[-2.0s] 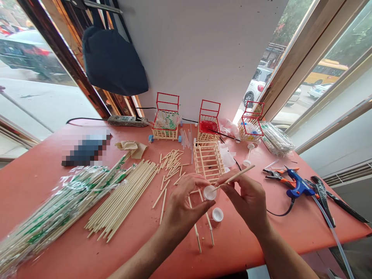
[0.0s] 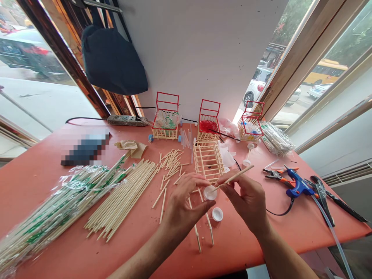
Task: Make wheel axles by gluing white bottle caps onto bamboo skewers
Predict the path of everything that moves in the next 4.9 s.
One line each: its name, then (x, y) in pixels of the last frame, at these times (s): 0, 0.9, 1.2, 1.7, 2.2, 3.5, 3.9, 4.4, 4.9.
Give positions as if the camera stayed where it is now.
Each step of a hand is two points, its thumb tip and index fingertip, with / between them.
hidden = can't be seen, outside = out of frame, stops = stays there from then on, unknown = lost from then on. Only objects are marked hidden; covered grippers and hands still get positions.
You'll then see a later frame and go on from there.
right hand: (221, 182)/(218, 186) (216, 183)/(217, 191) stops

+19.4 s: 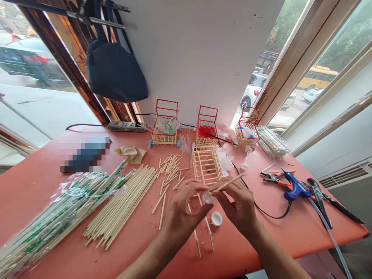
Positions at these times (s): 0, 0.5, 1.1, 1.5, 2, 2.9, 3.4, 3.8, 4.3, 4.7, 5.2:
bamboo skewer: (227, 184) (228, 184) (228, 184) (228, 185) (228, 186) (227, 186) (227, 184) (224, 182) (223, 179) stops

